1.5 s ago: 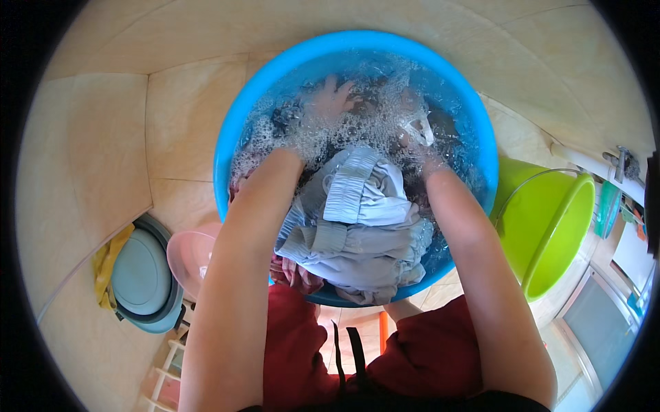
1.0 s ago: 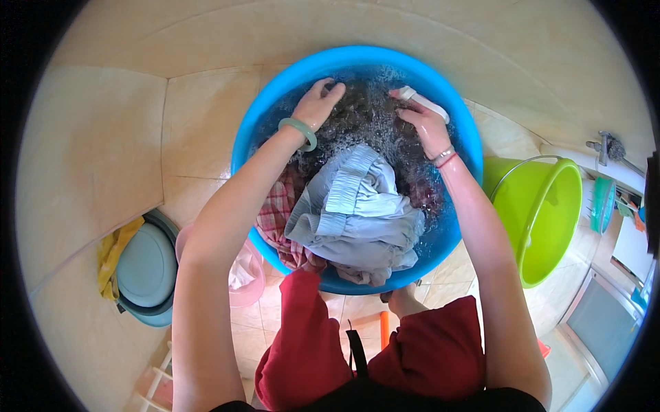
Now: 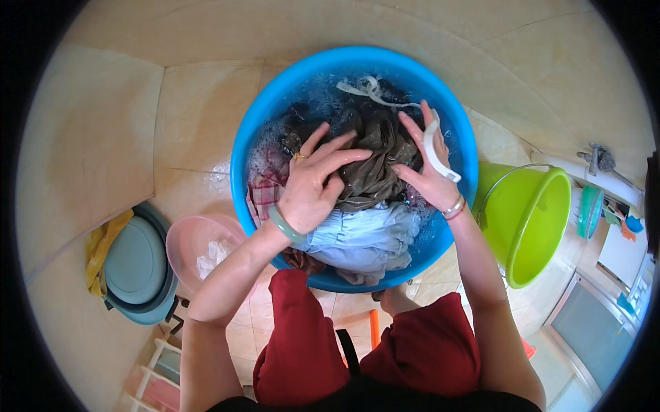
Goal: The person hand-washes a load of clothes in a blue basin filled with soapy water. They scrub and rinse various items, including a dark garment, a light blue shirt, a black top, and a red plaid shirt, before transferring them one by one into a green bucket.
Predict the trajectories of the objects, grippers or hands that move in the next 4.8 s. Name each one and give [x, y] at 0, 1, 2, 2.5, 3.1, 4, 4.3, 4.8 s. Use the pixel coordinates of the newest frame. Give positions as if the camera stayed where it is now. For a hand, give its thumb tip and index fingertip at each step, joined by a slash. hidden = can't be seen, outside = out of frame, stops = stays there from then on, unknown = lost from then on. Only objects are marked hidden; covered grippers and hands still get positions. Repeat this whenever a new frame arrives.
dark brown garment: [371, 157] [364, 129] [380, 119] [354, 135] [350, 180] [438, 202] [517, 334] [405, 157]
black patterned top with white straps: [382, 98] [288, 141] stops
left hand: [338, 178]/[359, 156] [349, 121]/[348, 102] [344, 91]/[345, 81] [333, 102]/[301, 83] [309, 198]/[346, 169] [430, 134]/[359, 57] unknown
right hand: [393, 168]/[404, 117] [368, 119]/[379, 109] [415, 110]/[411, 96] [385, 203]/[373, 207] [363, 224]/[387, 177] [511, 228]/[548, 134] unknown

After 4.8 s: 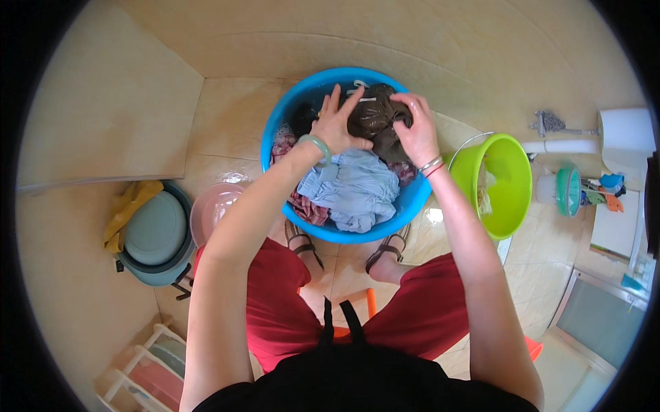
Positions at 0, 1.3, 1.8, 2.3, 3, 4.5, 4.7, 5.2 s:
dark brown garment: [377, 122] [367, 118] [364, 114] [381, 118] [376, 163] [367, 158] [385, 153] [400, 151]
left hand: [370, 148]/[362, 89] [368, 156]/[359, 132] [368, 153]/[357, 129] [374, 146]/[384, 154] [345, 130]/[368, 119] [356, 169]/[377, 170] [365, 154]/[389, 152] [398, 166]/[408, 172]
right hand: [402, 119]/[397, 98] [359, 151]/[369, 140] [368, 137]/[375, 130] [401, 119]/[403, 105] [411, 231]/[404, 207] [386, 122]/[397, 108] [426, 149]/[417, 146] [419, 130]/[396, 123]

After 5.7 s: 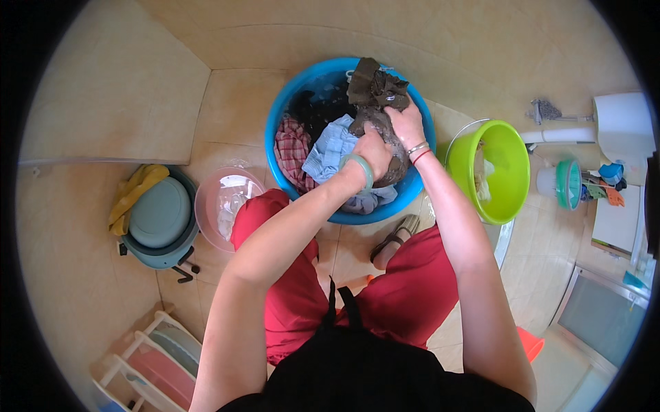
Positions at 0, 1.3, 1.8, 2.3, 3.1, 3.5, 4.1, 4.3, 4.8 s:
dark brown garment: [378, 115] [396, 101] [396, 90] [395, 92] [382, 108] [386, 124] [386, 137] [386, 137] [392, 131]
left hand: [388, 144]/[371, 128] [377, 109]/[408, 123] [414, 147]/[398, 120] [411, 157]/[381, 134] [398, 104]/[393, 99] [384, 97]/[402, 110] [401, 129]/[399, 123] [398, 133]/[391, 126] [398, 143]/[377, 89]
right hand: [386, 106]/[392, 91] [428, 83]/[380, 76] [395, 84]/[384, 92] [378, 103]/[383, 97] [377, 127]/[385, 106] [442, 96]/[421, 87] [384, 97]/[392, 83] [387, 85]/[385, 76] [402, 90]/[393, 89]

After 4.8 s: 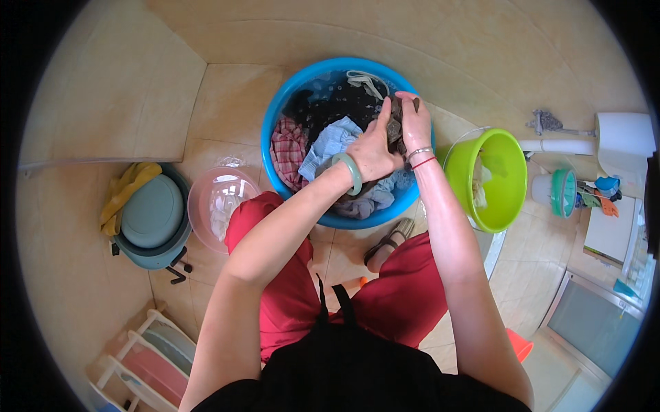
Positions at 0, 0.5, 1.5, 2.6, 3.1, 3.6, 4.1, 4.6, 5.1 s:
dark brown garment: [394, 139] [387, 152] [383, 180] [381, 146] [390, 112] [418, 161] [420, 207] [407, 204] [397, 201]
left hand: [399, 152]/[381, 95] [417, 126]/[410, 122] [422, 170]/[408, 139] [383, 106]/[389, 110] [347, 76]/[376, 77] [424, 192]/[440, 158] [420, 210]/[450, 206] [405, 191]/[424, 194] [383, 186]/[408, 186]
right hand: [406, 96]/[397, 95] [432, 96]/[411, 71] [389, 98]/[378, 99] [399, 122]/[398, 85] [455, 114]/[443, 82] [409, 96]/[387, 95] [378, 92]/[385, 125] [365, 96]/[372, 126] [357, 105]/[360, 127]

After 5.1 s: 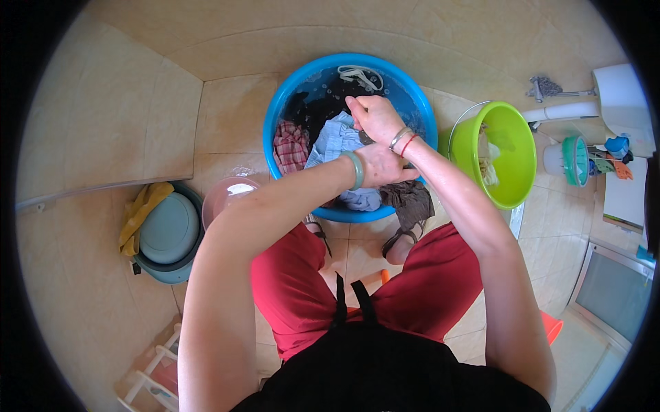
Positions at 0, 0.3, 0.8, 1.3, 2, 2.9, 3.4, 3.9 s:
dark brown garment: [402, 187] [395, 180] [348, 117] [383, 121] [419, 130] [487, 149] [506, 163] [492, 154]
left hand: [387, 175]/[412, 170] [383, 183]/[413, 179] [322, 72]/[356, 86] [332, 64]/[357, 67] [331, 117]/[315, 113] [464, 117]/[470, 127] [510, 134]/[501, 142] [485, 123]/[473, 127]
right hand: [346, 97]/[354, 119] [381, 88]/[376, 109] [378, 171]/[371, 168] [418, 180]/[427, 138] [502, 153]/[492, 134] [521, 168]/[513, 148] [525, 176]/[522, 169] [521, 161]/[509, 147]

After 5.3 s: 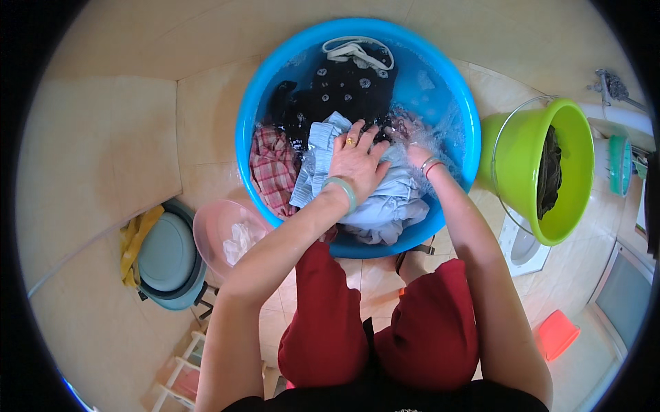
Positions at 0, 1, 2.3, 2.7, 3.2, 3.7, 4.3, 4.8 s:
light blue garment: [361, 185] [372, 193] [352, 119] [353, 122] [358, 114] [365, 105] [355, 116] [334, 127]
red plaid shirt: [273, 170] [261, 165] [330, 197] stops
left hand: [385, 165]/[385, 144] [376, 173]/[380, 155] [367, 127]/[369, 100] [361, 119]/[360, 96] [356, 108]/[354, 91] [365, 96]/[362, 80] [343, 82]/[335, 64] [314, 102]/[349, 90]
right hand: [388, 138]/[390, 118] [427, 180]/[430, 143] [379, 141]/[403, 118] [377, 111]/[399, 97] [382, 102]/[392, 91] [395, 93]/[398, 87] [398, 91]/[404, 81] [283, 192]/[282, 167]

